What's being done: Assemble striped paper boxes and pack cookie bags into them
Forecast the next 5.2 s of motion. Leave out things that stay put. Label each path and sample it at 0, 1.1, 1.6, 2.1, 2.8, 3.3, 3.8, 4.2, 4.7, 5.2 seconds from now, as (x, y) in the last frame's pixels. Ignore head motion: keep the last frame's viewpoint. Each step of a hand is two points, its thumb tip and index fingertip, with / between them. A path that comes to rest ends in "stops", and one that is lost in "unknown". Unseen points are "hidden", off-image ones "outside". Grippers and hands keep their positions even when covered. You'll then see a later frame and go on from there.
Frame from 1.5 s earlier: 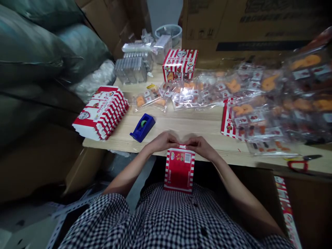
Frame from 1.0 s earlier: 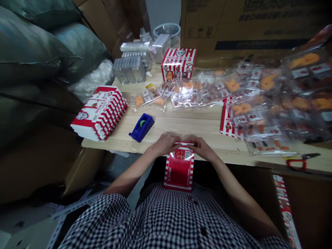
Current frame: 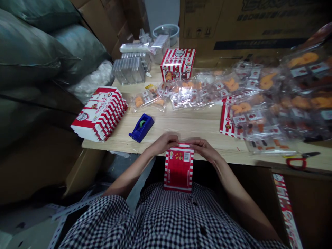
red and white striped paper box: (178, 168) (180, 168) (180, 170) (180, 173) (178, 162) (179, 162) (184, 149) (188, 137) (185, 135) (186, 134)
left hand: (180, 144)/(179, 147) (182, 149)/(184, 150) (176, 153)/(178, 147) (173, 155)/(177, 151) (148, 139)/(148, 132) (134, 131)/(135, 135) (130, 139)/(132, 141) (158, 140)/(161, 137) (188, 134)/(172, 117) (186, 132)/(180, 120)
right hand: (190, 146)/(186, 143) (195, 151)/(192, 148) (195, 151)/(191, 149) (193, 159)/(191, 155) (189, 155)/(185, 151) (195, 160)/(190, 155) unknown

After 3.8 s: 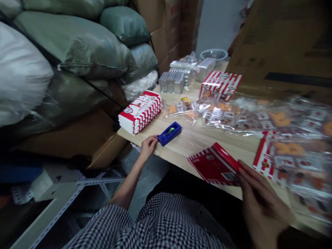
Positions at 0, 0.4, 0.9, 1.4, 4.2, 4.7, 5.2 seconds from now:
red and white striped paper box: (213, 170) (222, 159) (221, 156) (221, 155) hidden hidden hidden
red and white striped paper box: (139, 106) (139, 106) (139, 106) (139, 106) (136, 106) (199, 148) (219, 162)
left hand: (158, 141)/(158, 143) (192, 152)/(194, 150) (227, 156)/(208, 134) (221, 153)/(214, 139) (141, 106)/(141, 106) (181, 134)/(185, 137) (212, 160)/(208, 145)

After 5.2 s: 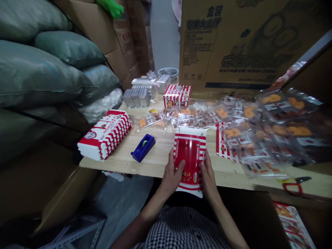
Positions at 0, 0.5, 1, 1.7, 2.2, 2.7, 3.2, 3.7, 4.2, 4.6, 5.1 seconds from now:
red and white striped paper box: (189, 160) (200, 163) (194, 165) (191, 167) (191, 165) (192, 167) (189, 163) (189, 169) (185, 175) (184, 184) (184, 187)
left hand: (183, 160)/(178, 148) (196, 173)/(190, 151) (189, 163)/(190, 159) (182, 161)/(183, 158) (183, 161)/(181, 154) (185, 174)/(187, 166) (176, 153)/(173, 142) (175, 154)/(177, 150) (172, 154)/(173, 154) (173, 162)/(174, 165) (174, 164)/(176, 158)

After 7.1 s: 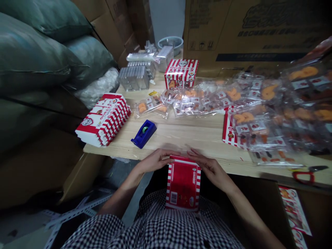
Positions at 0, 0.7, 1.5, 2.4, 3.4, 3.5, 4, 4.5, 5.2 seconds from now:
red and white striped paper box: (184, 183) (185, 162) (177, 184) (179, 184) (181, 171) (180, 172) (180, 163) (189, 143) (188, 139)
left hand: (176, 161)/(182, 155) (135, 136)/(133, 135) (173, 155)/(173, 158) (180, 164)/(187, 162) (139, 138)/(136, 140) (138, 138)/(137, 141) (132, 143)/(134, 145) (141, 144)/(142, 141) (187, 139)/(178, 122)
right hand: (197, 163)/(189, 156) (203, 155)/(199, 148) (189, 164)/(184, 158) (191, 168)/(189, 163) (198, 157)/(196, 152) (197, 158)/(195, 152) (201, 154)/(201, 146) (201, 154)/(199, 145) (202, 152)/(199, 143)

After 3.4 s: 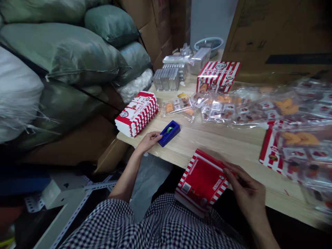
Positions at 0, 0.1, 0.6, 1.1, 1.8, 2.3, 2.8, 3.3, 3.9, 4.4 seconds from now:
red and white striped paper box: (203, 181) (201, 182) (205, 173) (221, 154) (220, 150) (221, 169) (217, 156) stops
clear plastic cookie bag: (174, 107) (174, 107) (174, 107) (174, 107) (174, 107) (174, 107) (177, 104) (178, 101) (179, 98) (173, 79)
left hand: (163, 136)/(160, 138) (163, 136)/(161, 139) (157, 140)/(157, 142) (168, 143)/(169, 141) (219, 149)/(211, 129) (208, 157)/(213, 153) (182, 113)/(180, 104) (179, 108)/(177, 97) (181, 104)/(177, 91) (180, 87)/(179, 85)
right hand: (226, 172)/(224, 165) (224, 173)/(222, 166) (233, 170)/(234, 161) (234, 171)/(235, 160) (235, 168)/(236, 158) (266, 173)/(265, 165) (246, 168)/(254, 164) (249, 170)/(255, 163) (252, 166)/(250, 159) (253, 160)/(251, 155)

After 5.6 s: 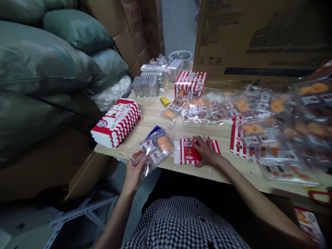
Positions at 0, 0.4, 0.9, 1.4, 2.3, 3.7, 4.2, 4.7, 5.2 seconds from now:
red and white striped paper box: (198, 151) (197, 156) (199, 160) (198, 161) stops
clear plastic cookie bag: (152, 150) (157, 161) (153, 166) (156, 160) (154, 161) (168, 164) (169, 163) (175, 161) (176, 156)
left hand: (147, 157)/(143, 151) (151, 163)/(150, 159) (146, 167)/(145, 160) (150, 160)/(149, 154) (149, 162)/(149, 155) (164, 161)/(162, 157) (162, 160)/(164, 158) (176, 158)/(179, 160) (175, 158)/(180, 158)
right hand: (198, 165)/(189, 139) (198, 167)/(188, 145) (198, 171)/(188, 148) (196, 172)/(189, 150) (197, 173)/(189, 150) (197, 175)/(188, 153) (195, 177)/(187, 154) (194, 174)/(188, 152) (194, 174)/(187, 152)

